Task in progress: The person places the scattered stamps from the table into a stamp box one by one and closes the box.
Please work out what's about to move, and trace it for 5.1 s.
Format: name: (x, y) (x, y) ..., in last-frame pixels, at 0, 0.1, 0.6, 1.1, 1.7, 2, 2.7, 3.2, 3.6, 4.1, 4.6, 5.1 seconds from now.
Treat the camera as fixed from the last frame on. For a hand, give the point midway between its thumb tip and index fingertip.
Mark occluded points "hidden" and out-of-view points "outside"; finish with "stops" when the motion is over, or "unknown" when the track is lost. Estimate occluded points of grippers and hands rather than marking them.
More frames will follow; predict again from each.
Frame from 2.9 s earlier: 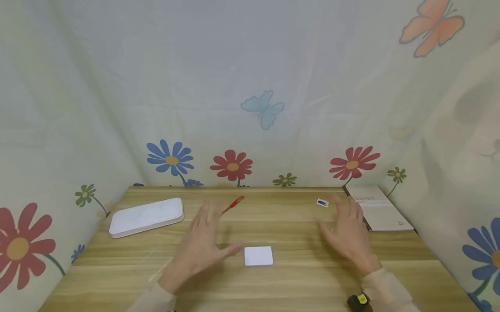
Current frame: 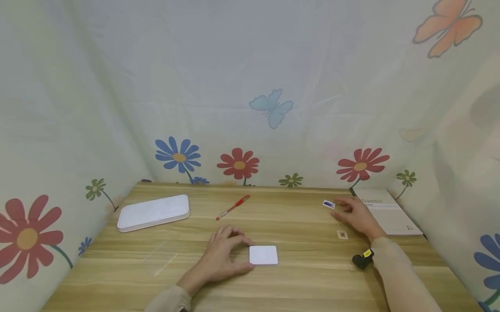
white stamp with blue picture: (329, 205) (329, 205) (328, 205) (328, 207) (330, 210) (332, 211) (334, 209) (337, 203) (331, 201) (325, 198) (312, 201) (299, 205)
right hand: (326, 205) (325, 204) (322, 205) (323, 205) (323, 207) (324, 209) (328, 206) (331, 200) (325, 198) (319, 194) (307, 196) (295, 202)

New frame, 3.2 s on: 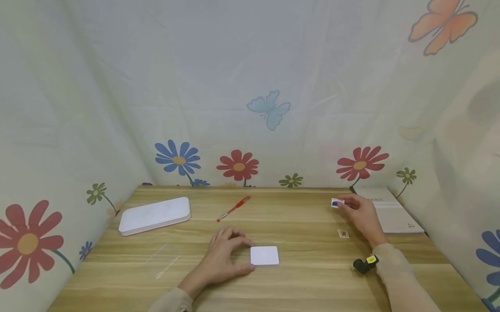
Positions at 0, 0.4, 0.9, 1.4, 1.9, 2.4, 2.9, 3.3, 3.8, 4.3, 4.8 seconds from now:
white stamp with blue picture: (337, 203) (331, 200) (325, 198) (311, 200) (299, 205) (290, 211) (278, 222) (269, 234) (261, 245) (259, 252) (259, 253)
right hand: (331, 200) (325, 197) (319, 194) (307, 196) (295, 202) (286, 208) (274, 218) (265, 231) (257, 241) (253, 249) (253, 251)

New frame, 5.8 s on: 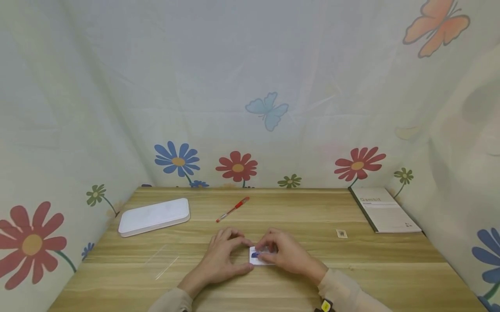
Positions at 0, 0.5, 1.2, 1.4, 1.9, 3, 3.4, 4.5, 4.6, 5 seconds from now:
small tan stamp: (341, 233) (341, 233) (341, 233) (341, 233) (341, 233) (341, 233) (341, 234) (344, 233) (345, 231) (342, 221)
right hand: (252, 250) (263, 214) (328, 187) (339, 192) (343, 205) (334, 227) (333, 231) (336, 228) (337, 226) (334, 217)

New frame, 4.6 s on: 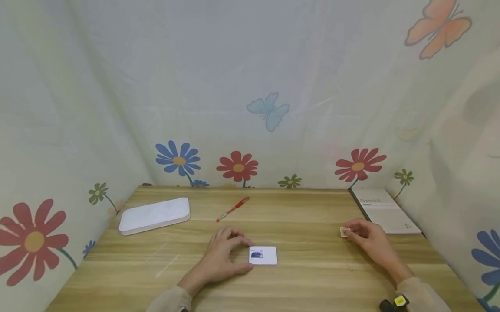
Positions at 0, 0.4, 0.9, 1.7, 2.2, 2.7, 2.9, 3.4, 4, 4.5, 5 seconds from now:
small tan stamp: (345, 231) (342, 221) (333, 214) (314, 212) (300, 216) (291, 224) (288, 227) (281, 237) (274, 250) stops
right hand: (336, 227) (334, 218) (327, 210) (309, 211) (294, 214) (286, 221) (283, 225) (276, 235) (269, 247) (267, 248) (265, 250)

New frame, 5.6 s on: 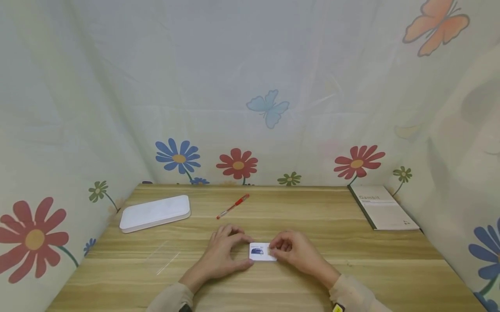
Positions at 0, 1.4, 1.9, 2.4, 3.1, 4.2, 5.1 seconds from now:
left hand: (249, 249) (249, 249) (249, 249) (249, 249) (221, 227) (166, 243) (164, 257)

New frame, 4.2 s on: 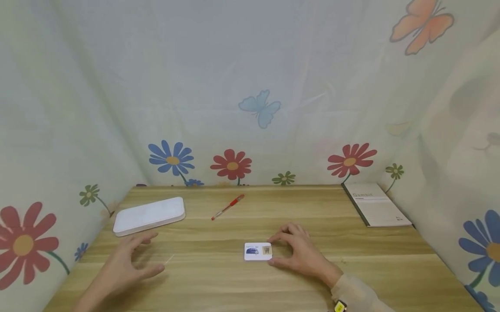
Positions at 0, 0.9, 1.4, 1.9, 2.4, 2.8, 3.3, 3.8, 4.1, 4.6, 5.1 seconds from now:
clear plastic box lid: (158, 261) (159, 260) (164, 257) (184, 238) (223, 226) (244, 227) (255, 241) (258, 247) stops
left hand: (160, 246) (159, 260) (164, 253) (185, 236) (222, 224) (243, 224) (252, 238) (253, 245) stops

